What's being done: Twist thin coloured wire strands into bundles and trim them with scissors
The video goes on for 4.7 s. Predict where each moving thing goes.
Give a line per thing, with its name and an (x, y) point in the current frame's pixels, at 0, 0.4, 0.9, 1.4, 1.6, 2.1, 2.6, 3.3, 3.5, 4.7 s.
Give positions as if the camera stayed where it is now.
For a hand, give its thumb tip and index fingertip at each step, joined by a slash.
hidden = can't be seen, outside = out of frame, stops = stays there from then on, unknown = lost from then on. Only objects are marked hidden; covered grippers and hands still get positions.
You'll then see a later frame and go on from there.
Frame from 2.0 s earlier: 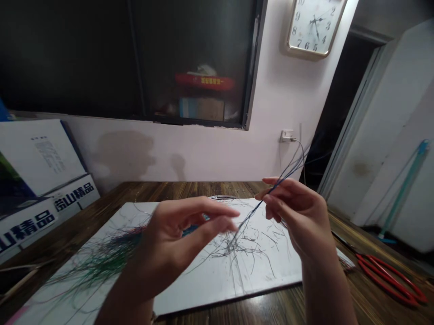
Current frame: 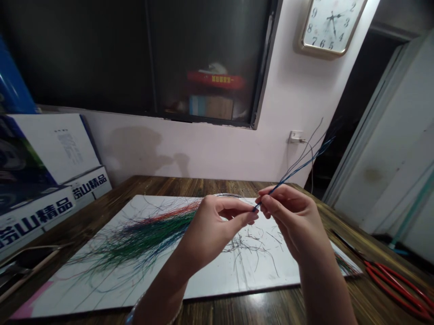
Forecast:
blue wire bundle: (267, 196) (265, 204) (269, 197) (275, 190) (281, 184) (299, 172) (320, 174) (312, 163) (318, 164) (304, 162)
left hand: (261, 217)/(266, 217) (260, 219)/(265, 224) (262, 219)/(264, 227) (266, 213)/(270, 220) (268, 215)/(269, 228) (267, 214)/(271, 225) (269, 218)/(273, 233) (264, 214)/(265, 229) (265, 216)/(269, 231) (261, 212)/(270, 217)
right hand: (262, 198)/(262, 198) (262, 201)/(263, 202) (259, 207)/(263, 197) (265, 200)/(267, 190) (263, 205)/(267, 199) (267, 199)/(270, 194) (262, 205)/(266, 200) (262, 205)/(265, 200) (267, 201)/(271, 196) (270, 192)/(265, 192)

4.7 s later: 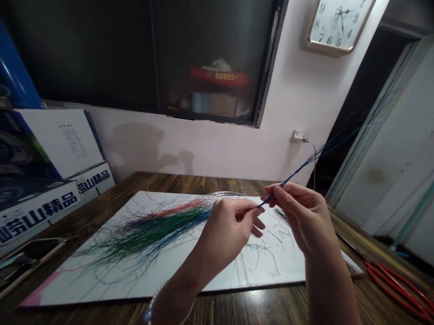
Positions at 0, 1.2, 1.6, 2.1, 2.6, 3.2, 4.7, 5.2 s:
blue wire bundle: (309, 160) (312, 179) (313, 171) (305, 172) (297, 174) (296, 167) (198, 145) (182, 150)
left hand: (265, 209)/(272, 215) (249, 203)/(258, 207) (258, 209)/(264, 223) (256, 231)/(262, 238) (260, 228)/(261, 240) (266, 224)/(267, 236) (245, 185)/(250, 189) (241, 184)/(248, 191)
right hand: (274, 189)/(268, 189) (265, 190)/(259, 197) (274, 190)/(266, 194) (275, 187)/(272, 196) (277, 185)/(274, 199) (265, 195)/(263, 214) (250, 210)/(251, 204) (261, 204)/(254, 207)

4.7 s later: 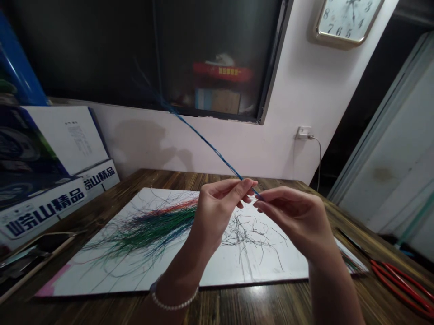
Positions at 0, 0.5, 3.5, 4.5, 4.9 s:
blue wire bundle: (205, 141) (189, 145) (180, 198) (186, 200) (183, 200)
red-handled scissors: (387, 272) (387, 272) hidden (267, 238) (267, 238)
left hand: (253, 181)/(258, 185) (249, 180)/(256, 187) (247, 186)/(242, 185) (251, 189)/(246, 189) (251, 190)/(246, 188)
right hand: (257, 207)/(259, 201) (270, 201)/(262, 204) unknown

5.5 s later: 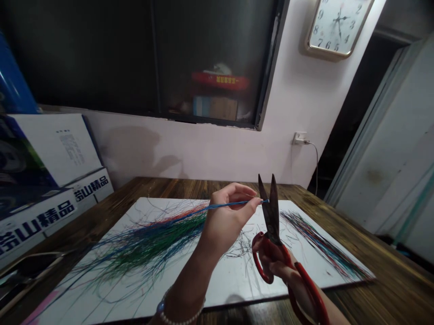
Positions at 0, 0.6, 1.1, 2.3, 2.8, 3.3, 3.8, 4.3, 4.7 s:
blue wire bundle: (190, 214) (190, 215) (191, 213) (218, 204) (241, 226) (238, 228) (251, 211) (235, 196) (241, 206)
red-handled scissors: (278, 249) (277, 249) (274, 254) hidden hidden (374, 267) (404, 250) stops
left hand: (263, 199)/(257, 197) (263, 201)/(259, 200) (261, 201)/(257, 200) (277, 222)/(267, 216) (297, 313)/(294, 299) outside/(278, 309) (240, 258)/(247, 268) (239, 209)/(238, 210) (245, 212)/(237, 210)
right hand: (270, 271)/(260, 259) (269, 269)/(262, 261) (264, 261)/(270, 280) unknown

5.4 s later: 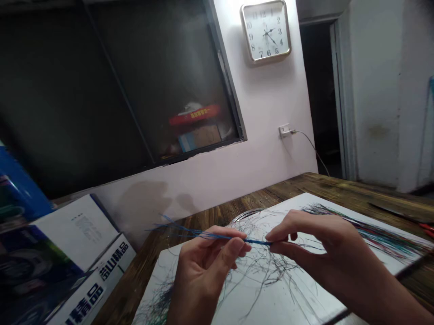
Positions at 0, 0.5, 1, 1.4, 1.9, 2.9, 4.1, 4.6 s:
blue wire bundle: (251, 241) (252, 237) (250, 247) (270, 253) (276, 266) (273, 274) (275, 279) (271, 275)
left hand: (242, 236)/(241, 240) (236, 236)/(235, 232) (237, 232)/(237, 231) (267, 237)/(267, 242) (264, 234)/(262, 242) (258, 229)/(253, 235) (262, 236)/(256, 239) (254, 227)/(246, 223)
right hand: (270, 244)/(271, 246) (285, 242)/(283, 249) (264, 246)/(262, 246) (267, 240)/(267, 238) (276, 228)/(278, 232) (277, 219)/(279, 223) (271, 231)/(274, 229) (270, 228)/(271, 236)

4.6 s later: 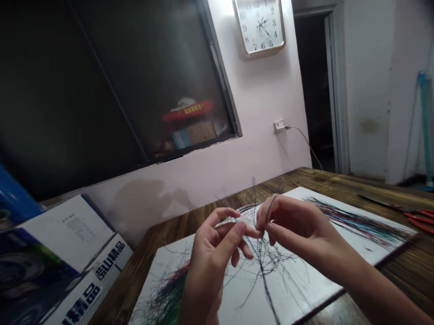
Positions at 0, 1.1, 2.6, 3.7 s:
blue wire bundle: (262, 268) (269, 243) hidden hidden
left hand: (246, 223)/(239, 219) (249, 225)/(248, 223) (221, 248)/(218, 244) (226, 242)/(221, 238)
right hand: (260, 222)/(262, 230) (256, 230)/(246, 217) (320, 179)/(320, 174) (294, 179)/(289, 173)

